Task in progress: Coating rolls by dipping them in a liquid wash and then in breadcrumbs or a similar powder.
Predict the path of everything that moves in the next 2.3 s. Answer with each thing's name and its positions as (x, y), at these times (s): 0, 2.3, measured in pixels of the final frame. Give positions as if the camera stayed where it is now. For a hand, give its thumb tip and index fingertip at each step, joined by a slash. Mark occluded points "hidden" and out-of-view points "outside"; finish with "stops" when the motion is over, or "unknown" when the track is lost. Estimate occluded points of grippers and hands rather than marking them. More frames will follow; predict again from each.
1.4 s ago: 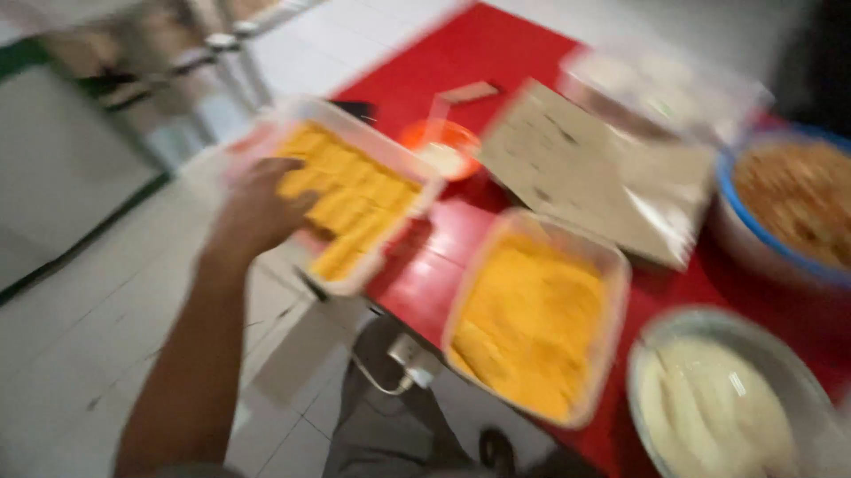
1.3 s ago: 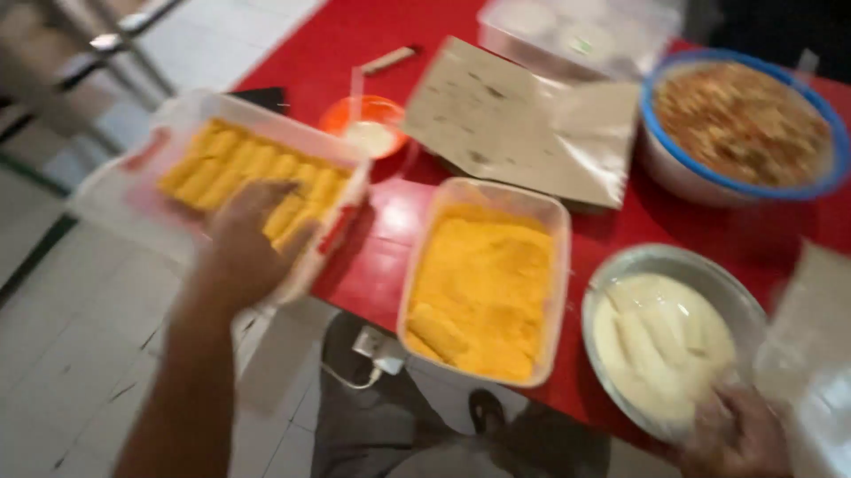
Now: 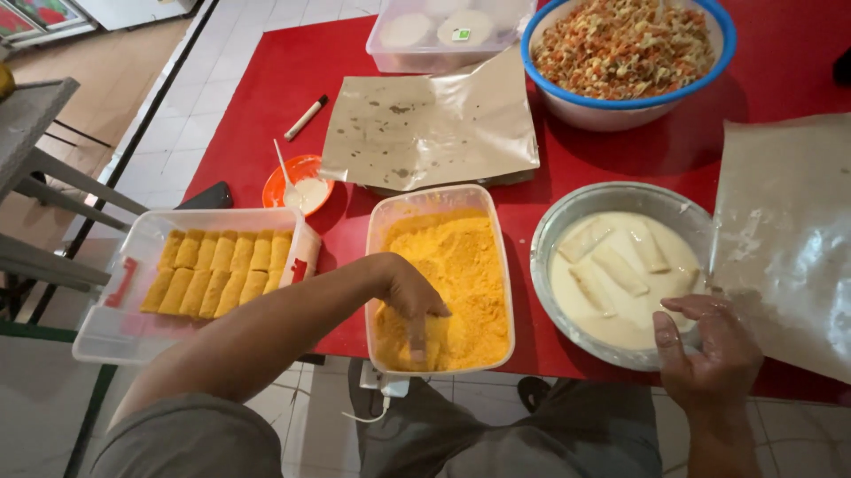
orange breaded roll: (418, 353) (235, 343)
left hand: (426, 357)/(446, 343) (243, 348)/(236, 340)

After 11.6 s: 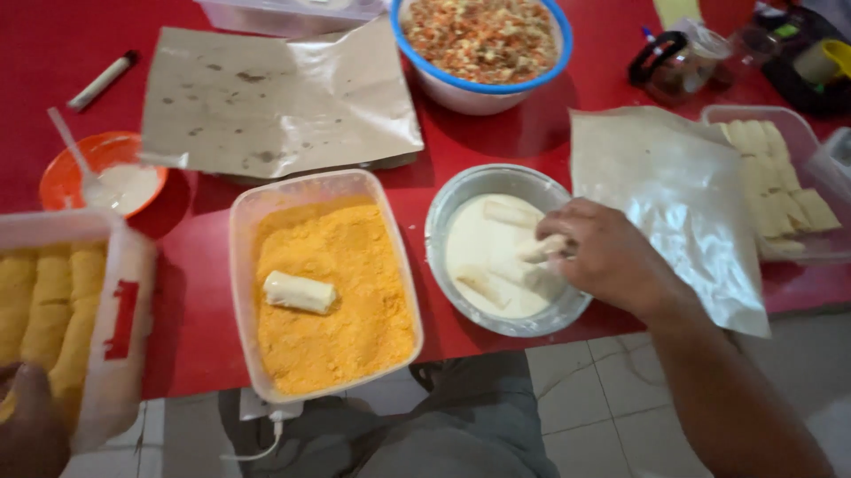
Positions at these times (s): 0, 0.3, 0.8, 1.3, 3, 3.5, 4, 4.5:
pale wrapped roll: (545, 248) (545, 243) (336, 254) stops
pale wrapped roll: (516, 274) (516, 274) (515, 273) (514, 272) (529, 197) (501, 248) (486, 241) (469, 239)
left hand: (34, 365)/(46, 358) (36, 368)/(32, 366) (33, 371)/(37, 366) (12, 361)/(27, 370) (55, 352)/(53, 341) unknown
right hand: (558, 260)/(538, 241) (547, 258)/(529, 237) (410, 256)/(397, 230) (522, 293)/(503, 254) (548, 205)/(529, 183) (509, 250)/(501, 246) (491, 266)/(480, 232) (467, 256)/(457, 238)

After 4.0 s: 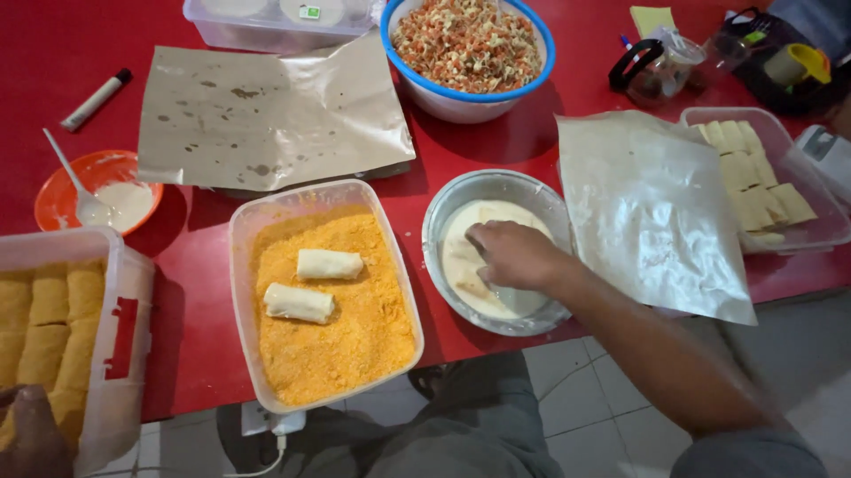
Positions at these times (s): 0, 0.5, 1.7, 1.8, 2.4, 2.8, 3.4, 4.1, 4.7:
pale wrapped roll: (479, 248) (463, 246) (491, 230) (433, 214) (318, 234) stops
pale wrapped roll: (493, 214) hidden hidden hidden (493, 220) (498, 237) (491, 245) (525, 284) (590, 207)
left hand: (29, 390)/(38, 402) (38, 384)/(32, 388) (34, 394)/(29, 390) (34, 394)/(28, 391) (32, 395)/(27, 395) (25, 391)/(11, 396) (36, 393)/(27, 395) (35, 393)/(36, 389) (32, 387)/(35, 392)
right hand: (485, 272)/(473, 240) (461, 264)/(451, 246) (481, 241)/(470, 216) (432, 233)/(426, 206) (501, 221)/(494, 195) (502, 261)/(492, 239) (487, 259)/(491, 246) (542, 278)/(510, 285) (619, 221)/(586, 200)

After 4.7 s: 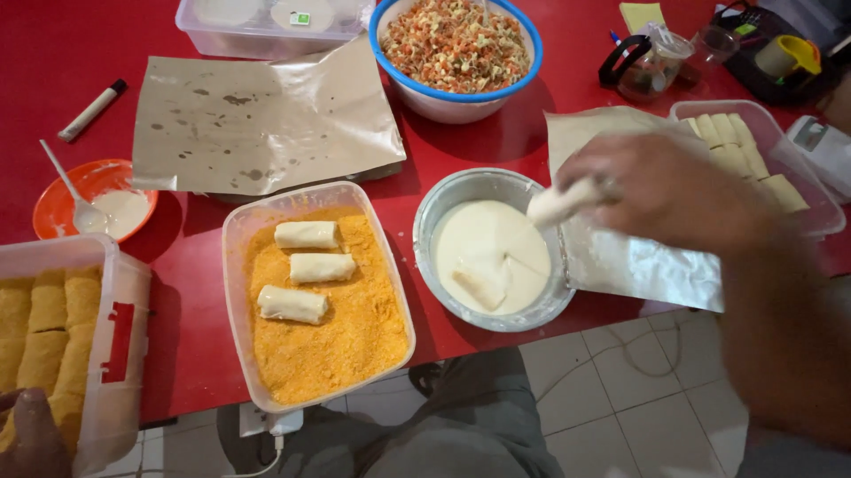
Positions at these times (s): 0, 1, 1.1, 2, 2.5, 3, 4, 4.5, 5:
pale wrapped roll: (569, 200) (344, 291) (326, 333) stops
pale wrapped roll: (479, 285) (479, 285) (479, 285) (467, 276) (500, 233) (501, 213) (452, 223) (510, 167) (513, 258)
right hand: (596, 213)/(564, 193) (374, 310)/(348, 293) (365, 335)/(349, 330) (455, 276)/(445, 258) (487, 250)/(476, 220) (487, 220)/(486, 200) (453, 231)/(440, 223) (510, 183)/(496, 164) (523, 252)/(502, 251)

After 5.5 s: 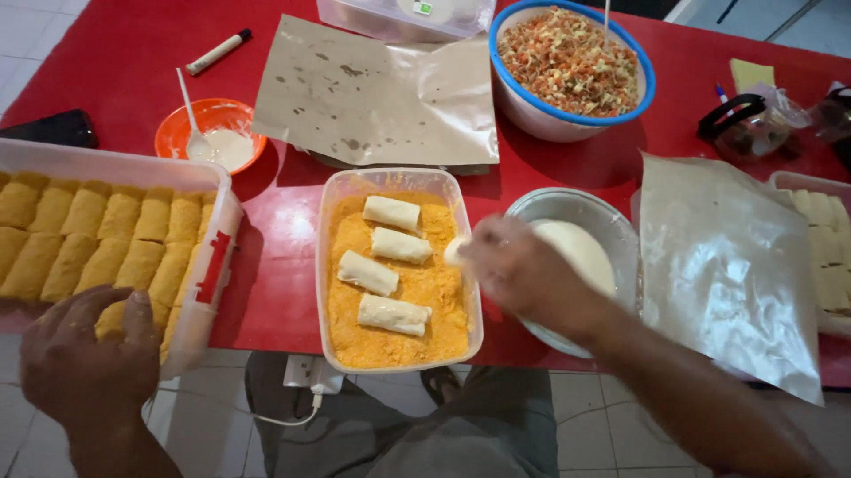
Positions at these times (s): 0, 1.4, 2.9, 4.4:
clear tub of orange breadcrumbs: (399, 270) (389, 270) (389, 286) (379, 267)
pale wrapped roll: (459, 251) (436, 295) (436, 295) hidden
left hand: (124, 296)/(122, 293) (406, 406)/(415, 388) (431, 368)/(434, 375) (413, 377)/(410, 395)
right hand: (477, 271)/(459, 261) (612, 290)/(610, 287) (606, 289)/(607, 279) (647, 291)/(653, 274)

